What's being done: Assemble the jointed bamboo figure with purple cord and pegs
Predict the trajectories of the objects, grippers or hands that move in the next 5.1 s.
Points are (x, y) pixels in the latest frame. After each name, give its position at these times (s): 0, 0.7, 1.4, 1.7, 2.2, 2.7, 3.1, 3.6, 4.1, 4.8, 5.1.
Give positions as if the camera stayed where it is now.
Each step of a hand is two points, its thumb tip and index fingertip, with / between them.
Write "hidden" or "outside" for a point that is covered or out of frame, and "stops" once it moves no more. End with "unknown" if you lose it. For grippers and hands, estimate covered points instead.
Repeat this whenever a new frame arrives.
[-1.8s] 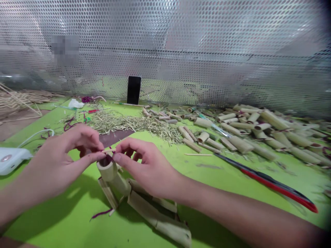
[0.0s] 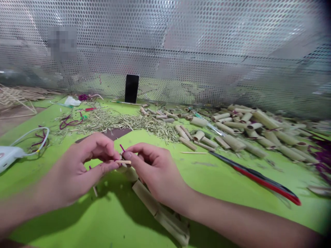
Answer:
jointed bamboo figure with purple cord: (142, 193) (145, 198) (145, 201) (137, 199) (133, 204) (134, 202) (132, 198) (132, 198) (131, 201) stops
thin wooden peg: (123, 162) (122, 160) (119, 162) (121, 158) (123, 152) (124, 153) (126, 153) (125, 148) (121, 155) (113, 167) (110, 173)
left hand: (115, 160)/(112, 157) (112, 160)/(112, 154) (110, 159)/(109, 152) (110, 156)/(103, 150) (114, 151)/(105, 148) (115, 151)/(106, 148) (119, 153)/(111, 150) (118, 151)/(118, 147) (116, 157)/(130, 157) (118, 165)/(129, 171) (115, 193)/(134, 160)
right hand: (123, 153)/(119, 159) (123, 161)/(114, 164) (122, 165)/(118, 160) (120, 162)/(120, 165) (108, 170)/(114, 166) (120, 157)/(118, 165) (128, 151)/(126, 155) (136, 158)/(132, 168) (129, 174)/(127, 181) (134, 176)/(129, 185) (135, 168)/(130, 177)

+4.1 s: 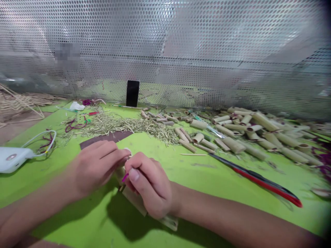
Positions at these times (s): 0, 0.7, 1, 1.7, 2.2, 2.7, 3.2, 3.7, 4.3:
thin wooden peg: (122, 155) (115, 166) (112, 171) (116, 169) (115, 162) (117, 164) (122, 157) (125, 159) (126, 160)
left hand: (118, 157)/(131, 157) (119, 164)/(130, 170) (116, 188)/(134, 160) (109, 188)/(127, 155) (118, 175)/(123, 159) (121, 173)/(121, 158) (120, 167)/(130, 156) (122, 160)/(122, 162) (123, 161)/(123, 162)
right hand: (129, 171)/(127, 178) (133, 172)/(129, 181) (134, 165)/(131, 174) (139, 158)/(133, 168) (136, 161)/(131, 171) (136, 162)/(132, 172) (135, 140)/(135, 151) (133, 140)/(133, 150) (130, 136)/(133, 146)

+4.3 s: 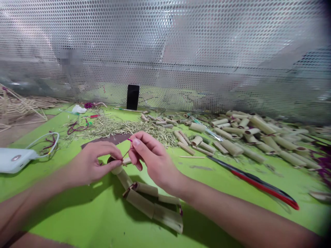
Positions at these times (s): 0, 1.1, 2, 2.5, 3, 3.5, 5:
jointed bamboo figure with purple cord: (137, 195) (139, 202) (120, 167) (140, 199) (142, 200) (173, 223) (149, 197)
thin wooden peg: (126, 161) hidden (112, 171) (116, 165) (121, 160) (125, 155) (124, 149)
right hand: (130, 138)/(133, 148) (121, 161)/(119, 169) (113, 197)/(113, 199) (122, 152)/(120, 163) (120, 147)/(125, 157) (117, 176)/(116, 184) (124, 152)/(121, 157)

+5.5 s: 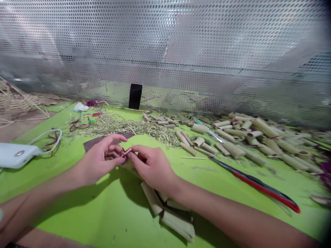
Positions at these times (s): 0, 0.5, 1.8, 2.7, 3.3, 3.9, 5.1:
left hand: (127, 158)/(126, 143) (125, 158)/(125, 144) (127, 154)/(124, 152) (125, 156)/(127, 156) (125, 157)/(127, 160) (126, 158)/(123, 165) (128, 164)/(132, 168)
right hand: (129, 156)/(124, 161) (126, 158)/(123, 165) (127, 152)/(131, 158) (127, 150)/(130, 156) (131, 143)/(131, 149) (130, 143)/(131, 149) (133, 148)/(134, 156)

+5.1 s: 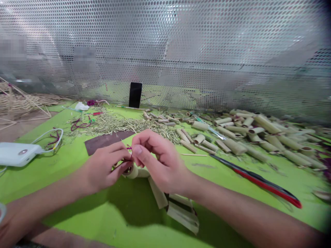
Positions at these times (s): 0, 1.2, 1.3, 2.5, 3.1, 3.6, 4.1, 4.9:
jointed bamboo figure with purple cord: (157, 192) (156, 195) (176, 216) (158, 197) (160, 201) (158, 196) (155, 191) (156, 193)
left hand: (128, 161)/(132, 164) (128, 163)/(115, 156) (131, 159)/(114, 156) (124, 159)/(127, 144) (122, 160)/(129, 149) (124, 156)/(128, 149) (124, 153)/(124, 149) (124, 152)/(121, 146)
right hand: (133, 144)/(133, 152) (125, 163)/(127, 170) (118, 185)/(120, 190) (124, 154)/(122, 161) (124, 159)/(120, 164) (123, 155)/(121, 162) (126, 151)/(125, 158) (123, 155)/(120, 158)

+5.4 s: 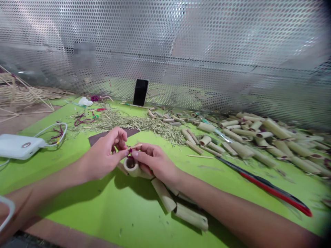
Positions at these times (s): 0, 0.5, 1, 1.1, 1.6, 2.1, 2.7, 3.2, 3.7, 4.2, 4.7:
jointed bamboo figure with purple cord: (161, 189) (163, 194) (161, 189) (161, 189) (164, 187) (162, 186) (163, 182) (165, 193) (150, 176) (154, 153) (167, 137)
thin wooden peg: (135, 148) (134, 149) (136, 151) (138, 154) hidden hidden hidden (126, 172) (148, 130) (163, 100) (211, 73)
left hand: (130, 149)/(126, 143) (130, 150)/(126, 146) (130, 152)/(133, 153) (129, 152)/(132, 154) (126, 154)/(127, 159) (127, 156)/(128, 164) (123, 166)/(123, 168) (123, 161)/(122, 164) (124, 140)/(122, 132) (155, 147)/(151, 130) (187, 134)/(173, 132)
right hand: (127, 152)/(128, 156) (133, 151)/(134, 157) (140, 145)/(139, 149) (139, 145)/(139, 147) (144, 136)/(145, 142) (146, 136)/(146, 142) (136, 151)/(133, 150) (132, 176)/(130, 163) (147, 143)/(145, 133) (161, 115)/(162, 103) (199, 87)/(199, 79)

